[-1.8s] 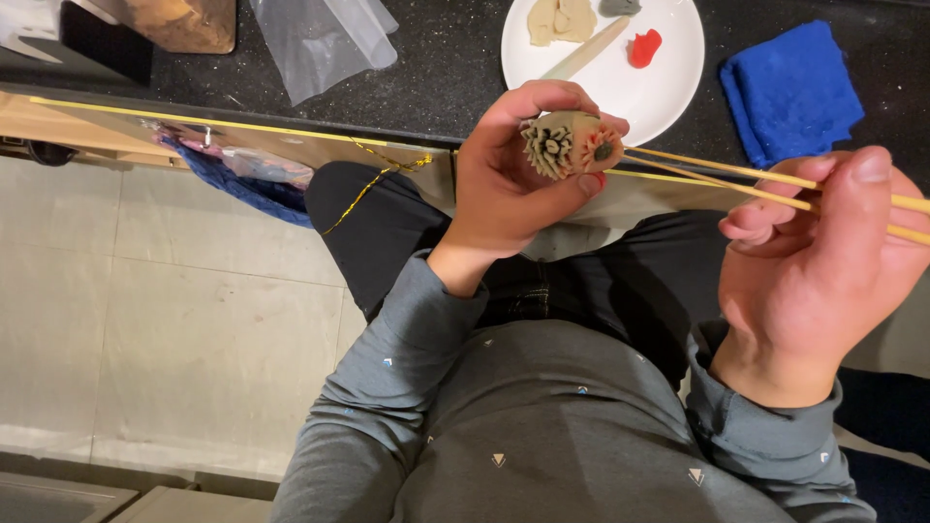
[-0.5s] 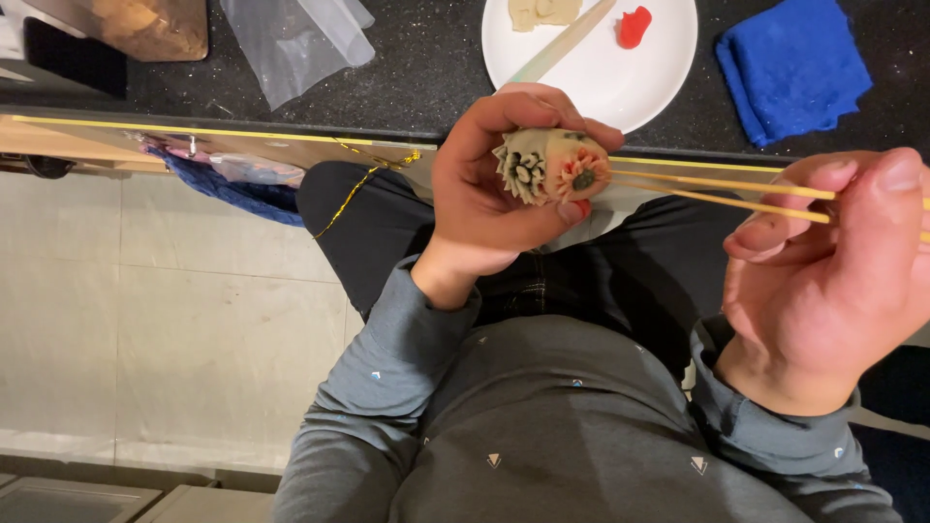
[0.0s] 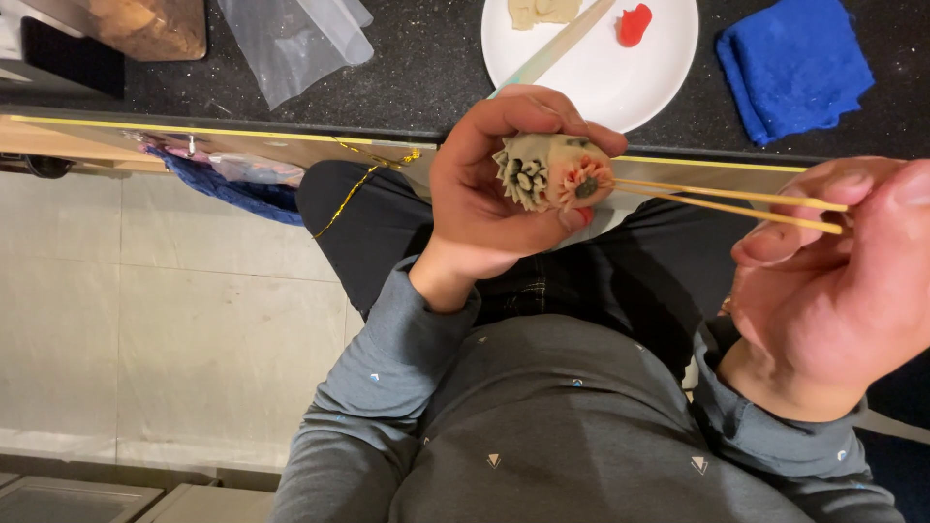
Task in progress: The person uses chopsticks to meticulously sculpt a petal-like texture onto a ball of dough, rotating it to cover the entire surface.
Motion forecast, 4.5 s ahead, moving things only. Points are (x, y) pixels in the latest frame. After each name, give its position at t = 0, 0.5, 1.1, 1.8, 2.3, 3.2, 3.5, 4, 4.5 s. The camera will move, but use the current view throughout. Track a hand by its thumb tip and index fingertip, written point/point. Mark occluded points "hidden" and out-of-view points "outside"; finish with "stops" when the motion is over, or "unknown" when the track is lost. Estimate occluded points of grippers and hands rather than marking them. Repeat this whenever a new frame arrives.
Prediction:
flower-sculpted dough ball: (554, 173) (553, 168) (552, 162) (562, 157) (564, 157) (562, 135) (570, 146) stops
pair of wooden chopsticks: (792, 211) (792, 221) (794, 222) (777, 274) (777, 276) (793, 239) (799, 222) stops
left hand: (583, 208)/(553, 129) (585, 207)/(554, 127) (585, 200)/(551, 118) (595, 196)/(555, 114) (597, 196)/(556, 113) (603, 166)/(540, 100) (615, 174)/(545, 113) (614, 178)/(543, 118) (616, 183)/(543, 121)
right hand: (910, 184)/(843, 195) (917, 211)/(848, 221) (913, 226)/(862, 222) (918, 295)/(809, 326) (918, 304)/(814, 307) (924, 253)/(824, 250) (929, 226)/(853, 225) (926, 222)/(852, 216) (917, 218)/(852, 217)

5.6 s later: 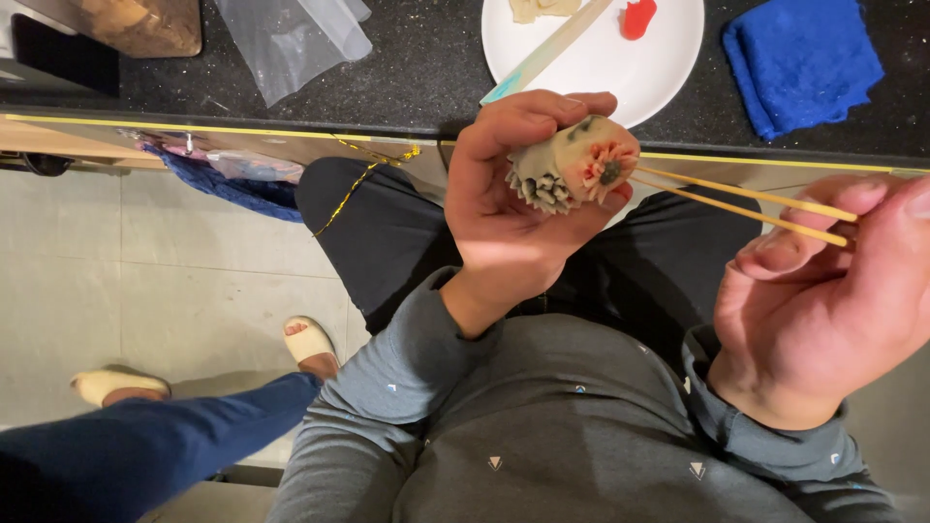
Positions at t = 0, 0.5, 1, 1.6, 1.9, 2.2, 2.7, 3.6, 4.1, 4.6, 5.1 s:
flower-sculpted dough ball: (574, 164) (575, 166) (576, 155) (572, 145) (575, 147) (575, 144) (571, 143) outside (703, 24) (714, 30) (711, 30)
pair of wooden chopsticks: (808, 219) (808, 226) (804, 250) (795, 281) (787, 313) (777, 327) (764, 325) (926, 193) (882, 202) (881, 209) (863, 216)
left hand: (619, 198)/(548, 136) (619, 200)/(551, 139) (624, 186)/(552, 125) (617, 179)/(543, 113) (622, 180)/(549, 117) (623, 180)/(550, 115) (615, 178)/(545, 114) (766, 34)/outside (747, 54)/outside (762, 60)/(679, 7) (762, 59)/(677, 8)
right hand: (923, 197)/(881, 198) (919, 217)/(870, 217) outside/(826, 270) outside/(817, 315) (790, 287)/(868, 345) (760, 288)/(868, 348) (732, 280)/(831, 358) outside outside/(908, 198) outside/(917, 206) (908, 202)/(864, 250)

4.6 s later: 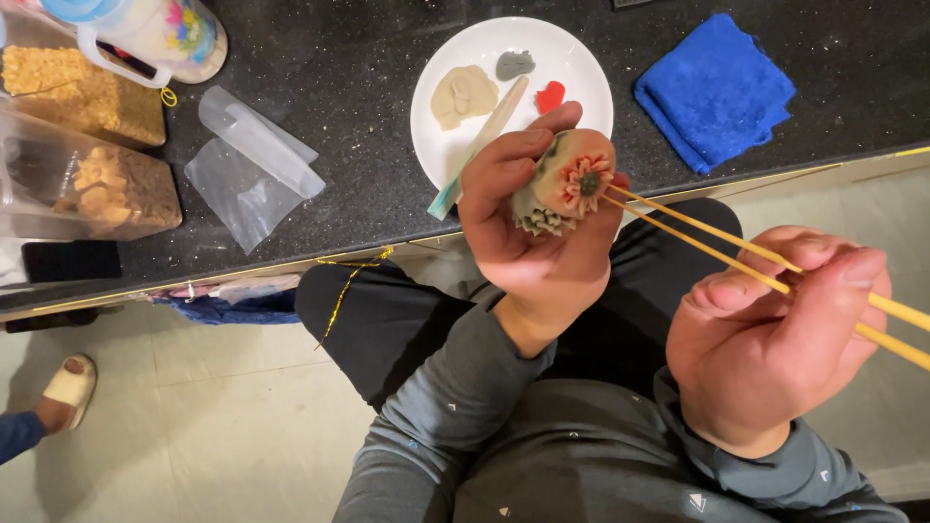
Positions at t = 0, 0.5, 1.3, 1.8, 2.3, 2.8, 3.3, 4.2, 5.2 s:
flower-sculpted dough ball: (565, 180) (563, 181) (561, 178) (557, 178) (559, 178) (520, 224) (516, 321) (563, 357) (563, 402)
pair of wooden chopsticks: (779, 273) (772, 274) (765, 278) (761, 288) (763, 302) (849, 175) (894, 224) (836, 411) (817, 472)
left hand: (618, 188)/(527, 177) (617, 188)/(525, 177) (615, 183)/(524, 172) (605, 193)/(521, 171) (605, 193)/(525, 168) (555, 243)/(508, 200) (548, 346)/(511, 292) (595, 397)/(564, 325) (592, 436)/(556, 374)
right hand: (874, 266)/(811, 262) (805, 257)/(782, 305) (842, 276)/(767, 305) (846, 295)/(791, 287) (869, 320)/(807, 304) (873, 147)/(842, 153) (893, 192)/(875, 195) (822, 376)/(863, 417) outside/(840, 483)

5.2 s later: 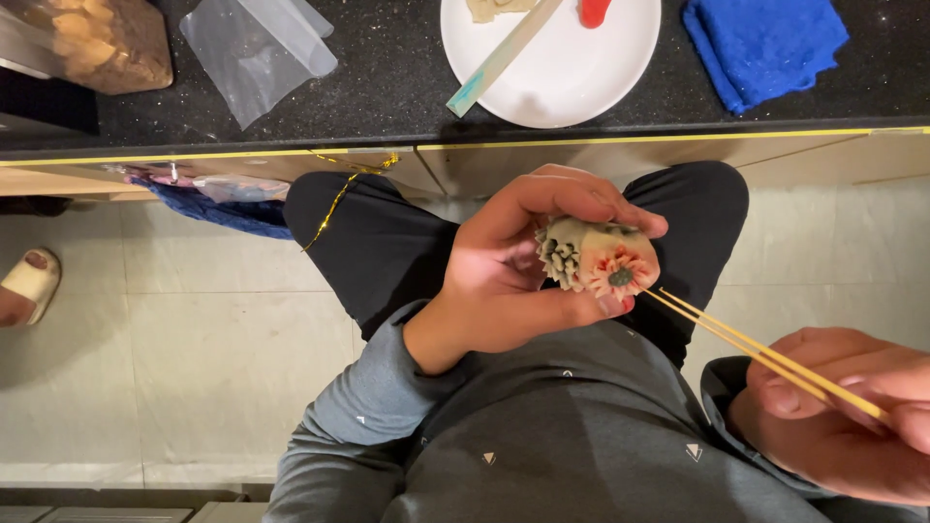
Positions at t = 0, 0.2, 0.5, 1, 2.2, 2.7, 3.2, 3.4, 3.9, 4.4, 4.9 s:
flower-sculpted dough ball: (597, 259) (597, 259) (599, 260) (596, 259) (588, 253) (590, 257) (589, 252) (586, 250) (584, 251) stops
pair of wooden chopsticks: (821, 386) (819, 387) (816, 385) (815, 383) (834, 352) (819, 344) (812, 335) (808, 331) (806, 333) (807, 338) (812, 349)
left hand: (620, 301)/(599, 221) (617, 301)/(599, 221) (619, 302)/(599, 223) (619, 300)/(599, 221) (609, 288)/(578, 219) (605, 290)/(580, 224) (604, 288)/(578, 222) (606, 288)/(573, 221) (609, 288)/(572, 221) (611, 286)/(574, 218) (604, 281)/(568, 213)
right hand: outside/(842, 397) outside/(840, 404) outside/(874, 411) outside/(870, 406) (822, 308)/(847, 362) (852, 326)/(872, 363) (929, 339)/(872, 332) (922, 341)/(861, 327) (876, 328)/(846, 341) (767, 308)/(855, 326) (814, 315)/(860, 349)

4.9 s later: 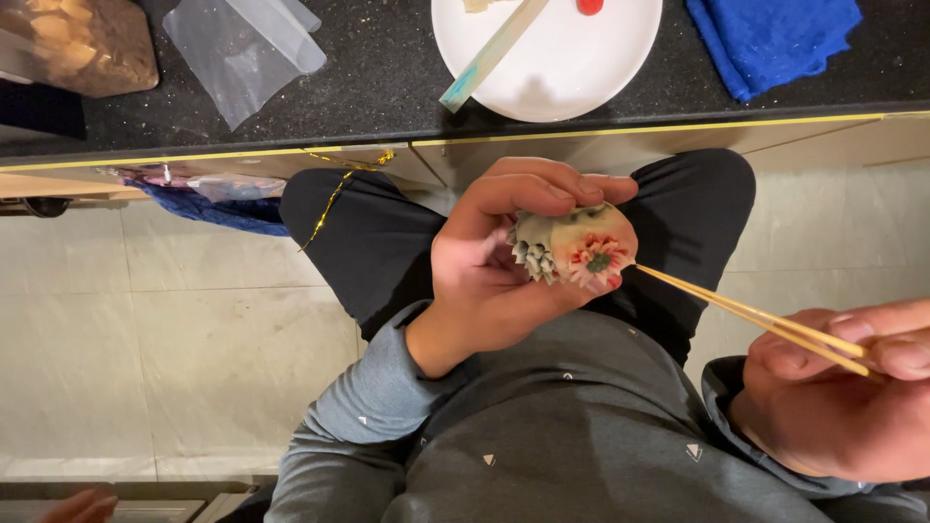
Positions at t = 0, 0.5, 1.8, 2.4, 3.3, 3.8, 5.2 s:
flower-sculpted dough ball: (575, 247) (581, 257) (599, 280) (600, 281) (609, 290) (580, 267) (573, 268)
pair of wooden chopsticks: (821, 344) (857, 324) (837, 307) (836, 306) (831, 303) (817, 270) (812, 268)
left hand: (602, 284)/(562, 214) (609, 296)/(576, 220) (605, 336)/(628, 216) (607, 338)/(628, 218) (618, 343)/(632, 234) (589, 321)/(603, 210) (581, 318)/(597, 208)
right hand: (823, 309)/(872, 345) (864, 314)/(847, 349) (842, 312)/(861, 321) (817, 315)/(864, 308) outside/(893, 283) (905, 226)/(884, 235) (853, 223)/(840, 252)

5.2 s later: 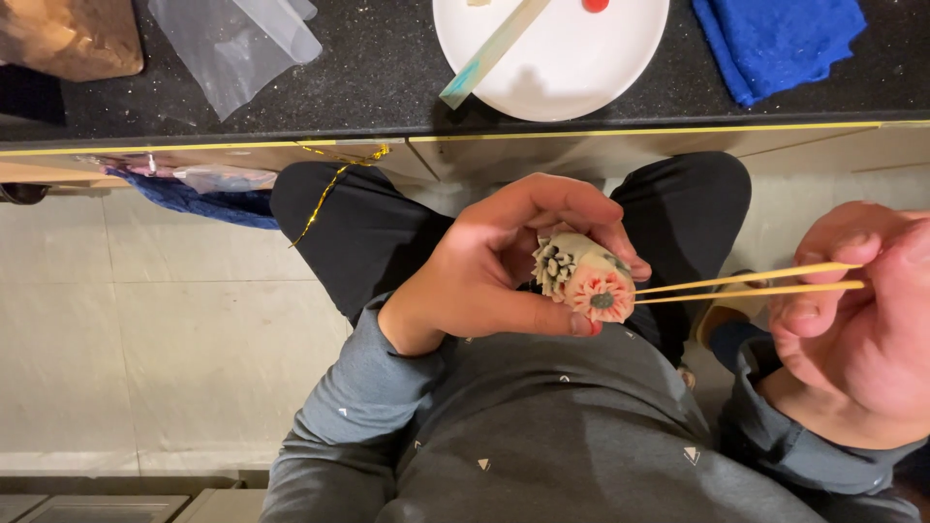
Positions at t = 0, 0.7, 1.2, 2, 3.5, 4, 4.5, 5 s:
flower-sculpted dough ball: (584, 278) (589, 284) (588, 282) (586, 279) (600, 328) stops
pair of wooden chopsticks: (818, 279) (823, 279) (824, 289) (826, 301) (818, 296) (817, 294) (835, 298) (822, 300)
left hand: (591, 330)/(612, 217) (594, 341)/(617, 225) (595, 340)/(616, 227) (593, 337)/(613, 220) (597, 384)/(651, 269) (595, 388)/(650, 271) (594, 385)/(651, 268) (596, 378)/(648, 264)
right hand: (861, 235)/(848, 264) (916, 236)/(843, 261) (915, 234)/(857, 282) (827, 273)/(872, 296) (913, 265)/(879, 264) (907, 251)/(868, 258) (914, 280)/(886, 272) (915, 254)/(874, 275)

